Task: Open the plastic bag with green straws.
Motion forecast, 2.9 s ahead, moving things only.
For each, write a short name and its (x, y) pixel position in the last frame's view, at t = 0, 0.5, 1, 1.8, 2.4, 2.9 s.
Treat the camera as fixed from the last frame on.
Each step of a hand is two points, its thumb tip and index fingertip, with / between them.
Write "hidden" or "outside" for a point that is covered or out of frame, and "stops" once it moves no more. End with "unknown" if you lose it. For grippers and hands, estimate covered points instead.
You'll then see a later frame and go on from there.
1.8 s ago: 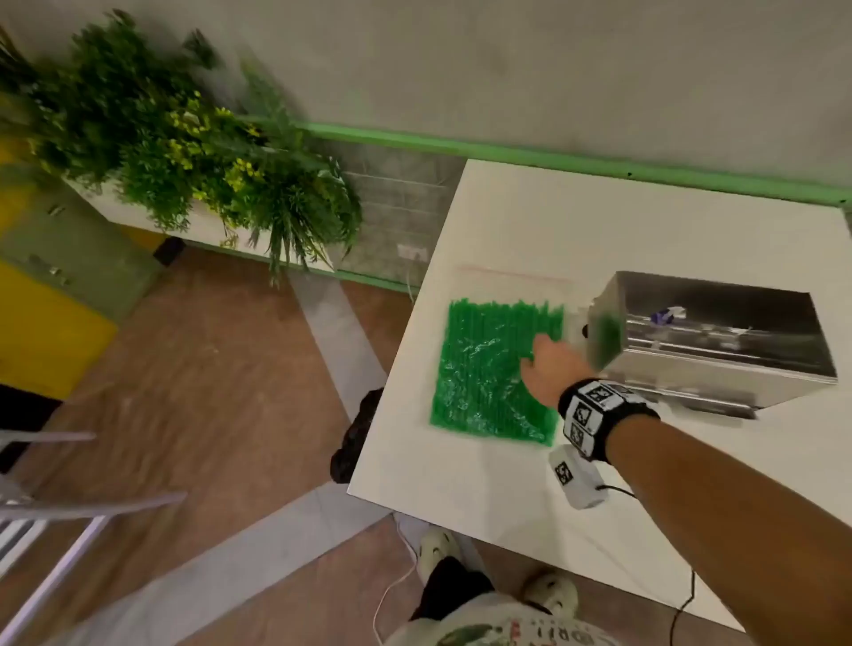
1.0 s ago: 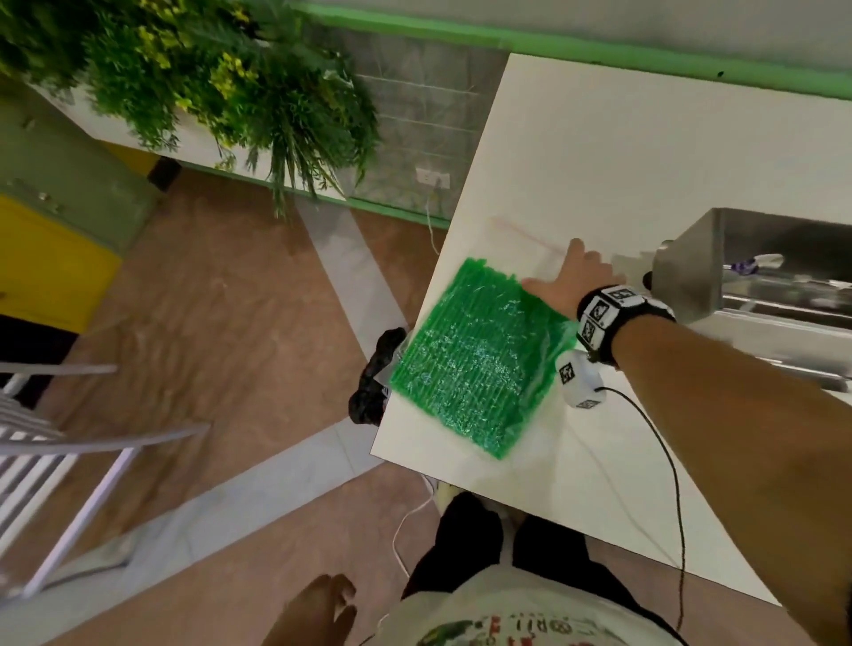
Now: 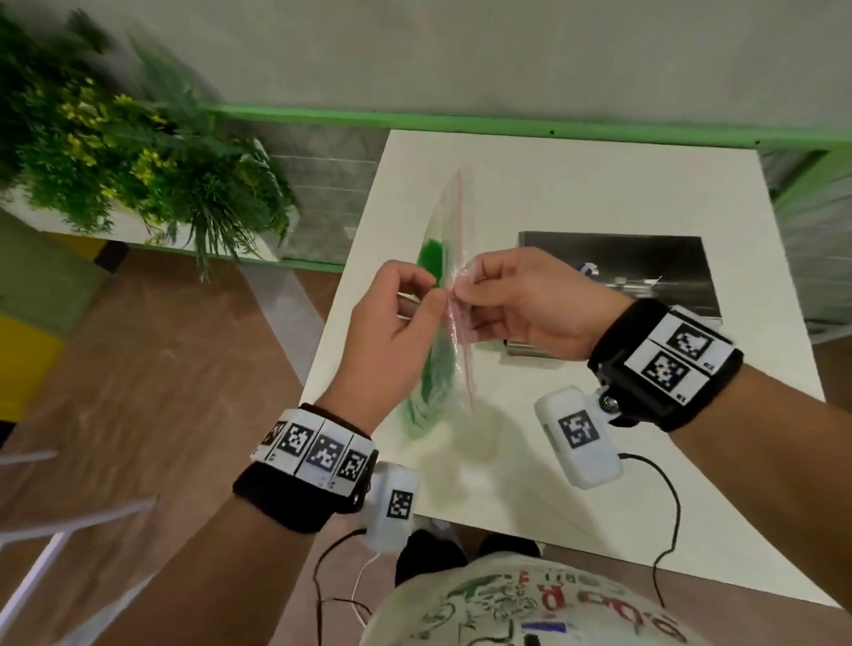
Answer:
clear plastic zip bag: (443, 313) (409, 339) (362, 341) (349, 342) (359, 329) (391, 328)
bunch of green straws: (433, 340) (397, 378) (361, 368) (350, 369) (355, 342) (381, 341)
left hand: (438, 290)/(438, 290) (421, 275)/(417, 293) (365, 306)/(370, 319) (346, 295)/(348, 311) (282, 273)/(289, 286) (313, 357)/(315, 277)
right hand: (453, 291)/(455, 300) (403, 316)/(427, 315) (366, 273)/(374, 301) (350, 286)/(356, 303) (450, 295)/(462, 307) (488, 297)/(467, 284)

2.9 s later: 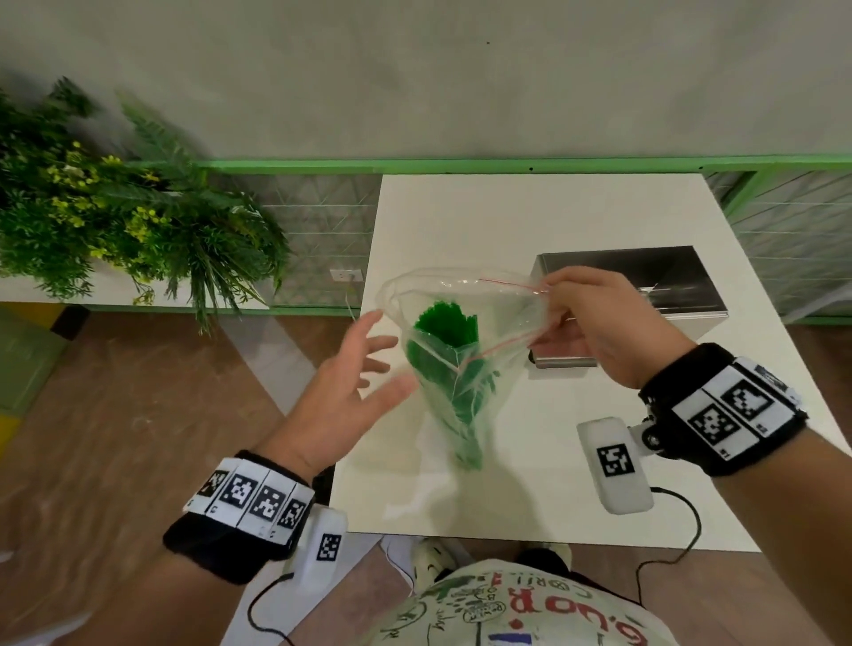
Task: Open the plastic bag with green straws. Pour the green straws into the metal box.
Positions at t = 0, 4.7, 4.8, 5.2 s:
clear plastic zip bag: (461, 349) (551, 455) (549, 462) (567, 456)
bunch of green straws: (453, 362) (537, 391) (535, 402) (559, 389)
left hand: (422, 379)/(386, 309) (517, 465)/(508, 428) (515, 474)/(504, 441) (539, 461)/(542, 457)

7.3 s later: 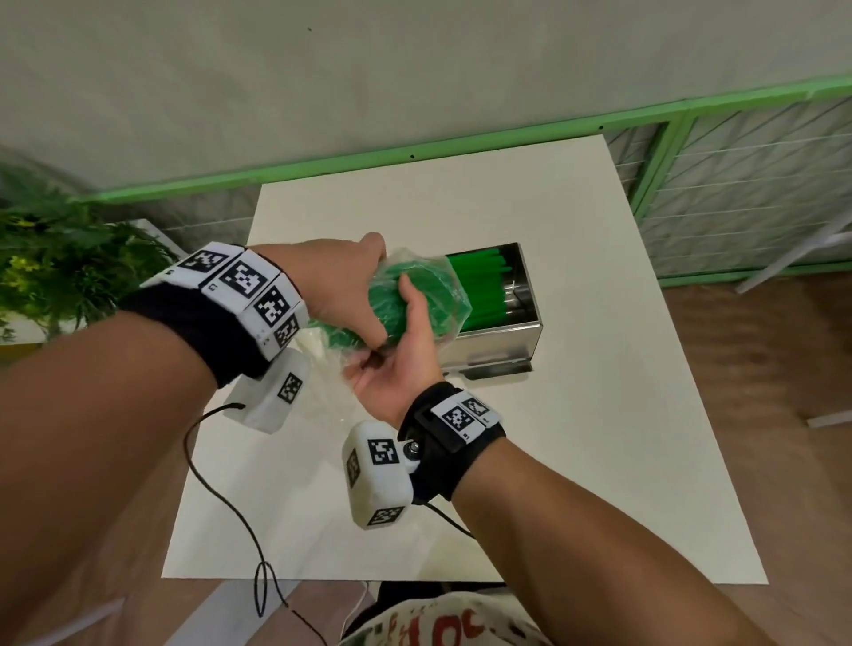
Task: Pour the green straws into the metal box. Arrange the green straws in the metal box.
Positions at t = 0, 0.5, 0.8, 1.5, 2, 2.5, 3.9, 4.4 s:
clear plastic zip bag: (406, 306) (406, 304) (415, 296) (429, 288) (459, 279) (437, 273) (254, 386) (285, 350)
bunch of green straws: (433, 296) (432, 296) (441, 291) (448, 286) (478, 280) (462, 277) (395, 297) (396, 297)
left hand: (381, 350)/(375, 274) (394, 339)/(388, 292) (405, 327)/(399, 285) (429, 313)/(407, 265) (490, 298)/(446, 243) (440, 303)/(416, 237) (244, 393)/(224, 373) (276, 333)/(244, 336)
right hand: (391, 274)/(358, 306) (400, 273)/(360, 305) (413, 267)/(373, 293) (435, 261)/(405, 280) (469, 242)/(420, 272) (452, 237)/(382, 255) (407, 340)/(403, 327) (414, 346)/(440, 308)

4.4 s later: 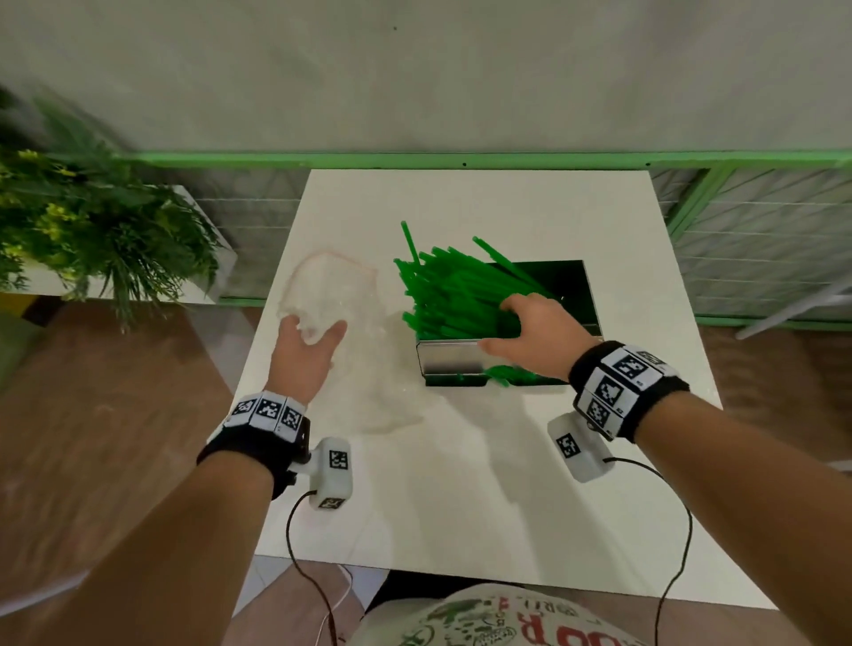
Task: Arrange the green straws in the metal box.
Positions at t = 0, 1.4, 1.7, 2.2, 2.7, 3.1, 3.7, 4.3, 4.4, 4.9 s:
clear plastic zip bag: (343, 333) (352, 287) stops
left hand: (347, 314)/(301, 314) (410, 264)/(418, 251) (424, 259)/(412, 251) (415, 246)/(418, 254) (412, 235)/(420, 244) (423, 234)/(390, 241) (477, 265)/(451, 258) (468, 237)/(452, 257) (464, 235)/(446, 251) (445, 240)/(416, 256)
right hand: (482, 345)/(503, 312) (476, 340)/(518, 264) (474, 338)/(518, 265) (477, 340)/(512, 268) (475, 338)/(511, 266) (474, 340)/(504, 275) stops

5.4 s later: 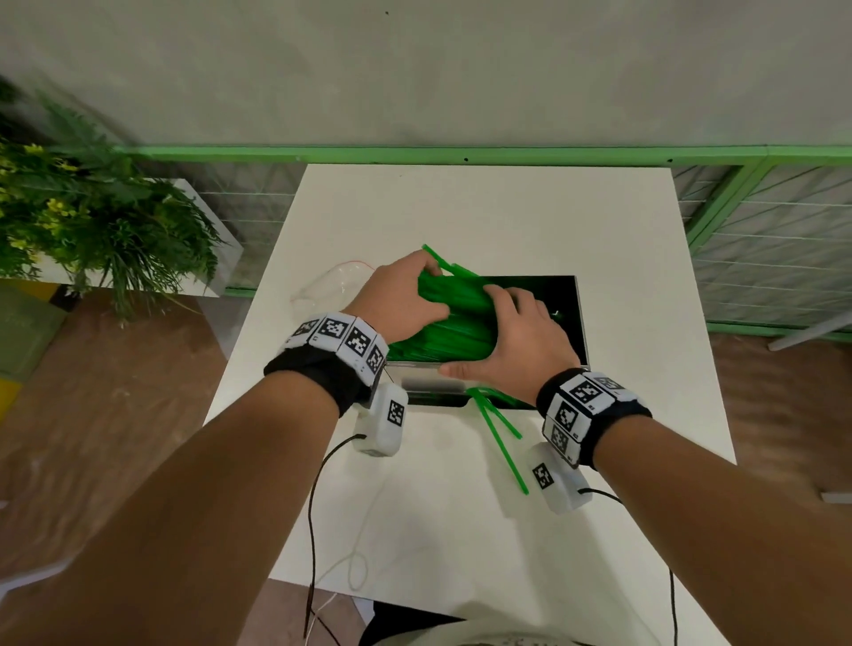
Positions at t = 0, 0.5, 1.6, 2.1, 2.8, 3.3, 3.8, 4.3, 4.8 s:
bunch of green straws: (458, 317) (456, 317) (464, 316) (449, 314) (433, 310) (446, 318) (458, 322) (473, 342) (463, 337)
left hand: (444, 308)/(440, 276) (448, 306)/(437, 273) (470, 321)/(460, 262) (448, 291)/(439, 280) (417, 274)/(419, 261) (389, 290)/(386, 276) (397, 290)/(372, 258) (436, 309)/(417, 267) (389, 289)/(395, 289)
right hand: (442, 366)/(489, 288) (441, 366)/(485, 285) (452, 379)/(488, 283) (440, 369)/(478, 277) (427, 348)/(470, 279) (467, 365)/(503, 307) (496, 378)/(499, 383) (478, 473)/(504, 480) (525, 459)/(528, 464)

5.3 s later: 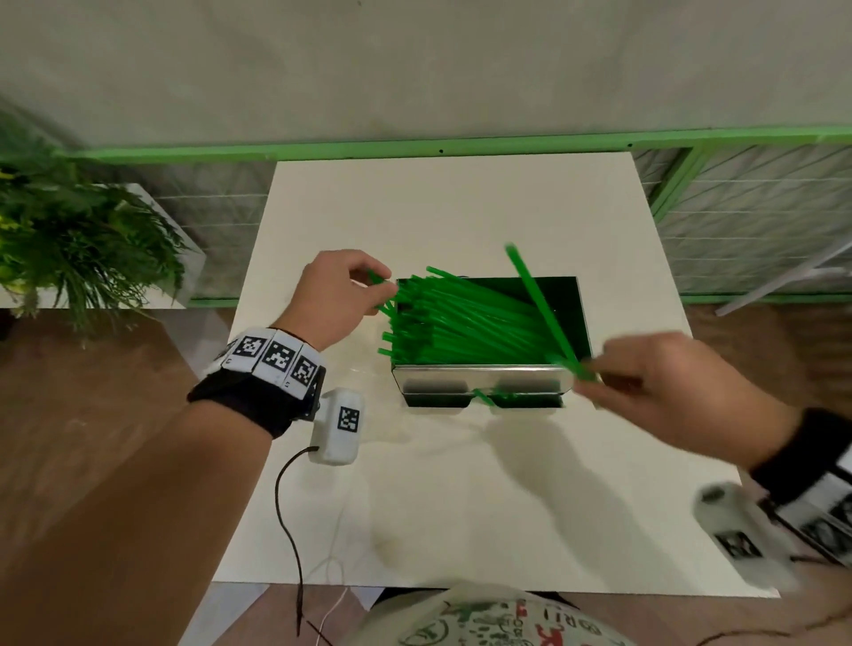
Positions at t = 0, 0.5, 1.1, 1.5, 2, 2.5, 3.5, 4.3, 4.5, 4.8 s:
bunch of green straws: (469, 320) (457, 320) (446, 319) (441, 318) (440, 322) (441, 321) (476, 323) stops
left hand: (393, 286)/(389, 279) (338, 270)/(339, 260) (333, 250)/(333, 238) (312, 240)/(313, 228) (304, 244)/(306, 231) (287, 226)/(288, 211) (399, 246)/(396, 235) (434, 287)/(431, 272) (392, 273)/(382, 258) (417, 305)/(402, 316)
right hand: (581, 390)/(609, 402) (539, 323)/(535, 326) (514, 334)/(496, 317) (507, 346)/(501, 350) (503, 335)/(492, 330) (492, 307)/(487, 295) (600, 309)/(590, 288) (492, 386)/(485, 362) (503, 389)/(498, 363) (509, 390)/(501, 351)

